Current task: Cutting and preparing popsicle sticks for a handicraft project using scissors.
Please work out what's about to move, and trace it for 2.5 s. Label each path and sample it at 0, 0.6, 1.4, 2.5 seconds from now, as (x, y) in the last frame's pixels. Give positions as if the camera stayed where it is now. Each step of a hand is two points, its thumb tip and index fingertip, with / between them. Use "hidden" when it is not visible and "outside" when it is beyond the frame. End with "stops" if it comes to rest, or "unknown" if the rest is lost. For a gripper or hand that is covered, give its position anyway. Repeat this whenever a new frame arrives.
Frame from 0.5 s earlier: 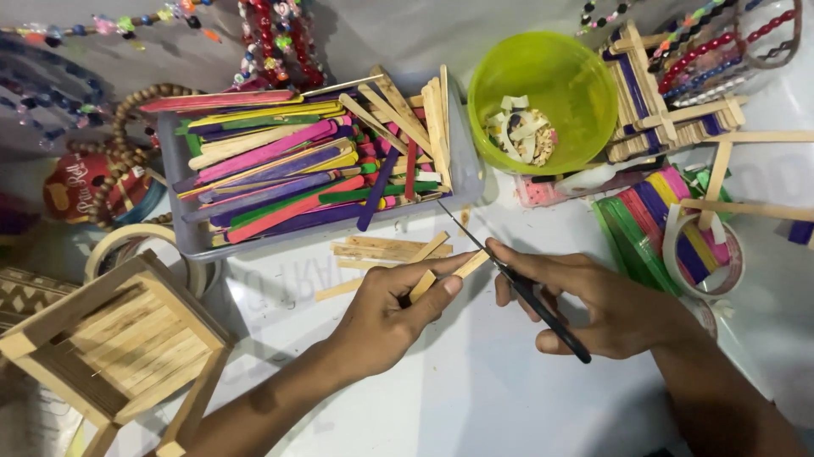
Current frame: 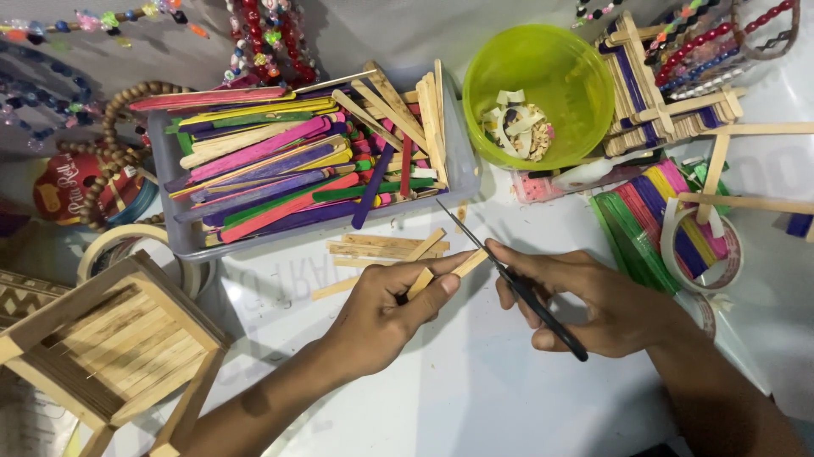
black-handled scissors: (519, 284) (517, 288) (566, 259) hidden
plain wooden popsicle stick: (467, 265) (469, 271) (448, 256) (465, 286)
left hand: (453, 281)/(477, 260) (455, 283)/(425, 325) (438, 278)/(452, 261) (448, 300)/(457, 282)
right hand: (528, 338)/(495, 243) (523, 344)/(496, 254) (557, 300)/(555, 261) (482, 273)/(474, 262)

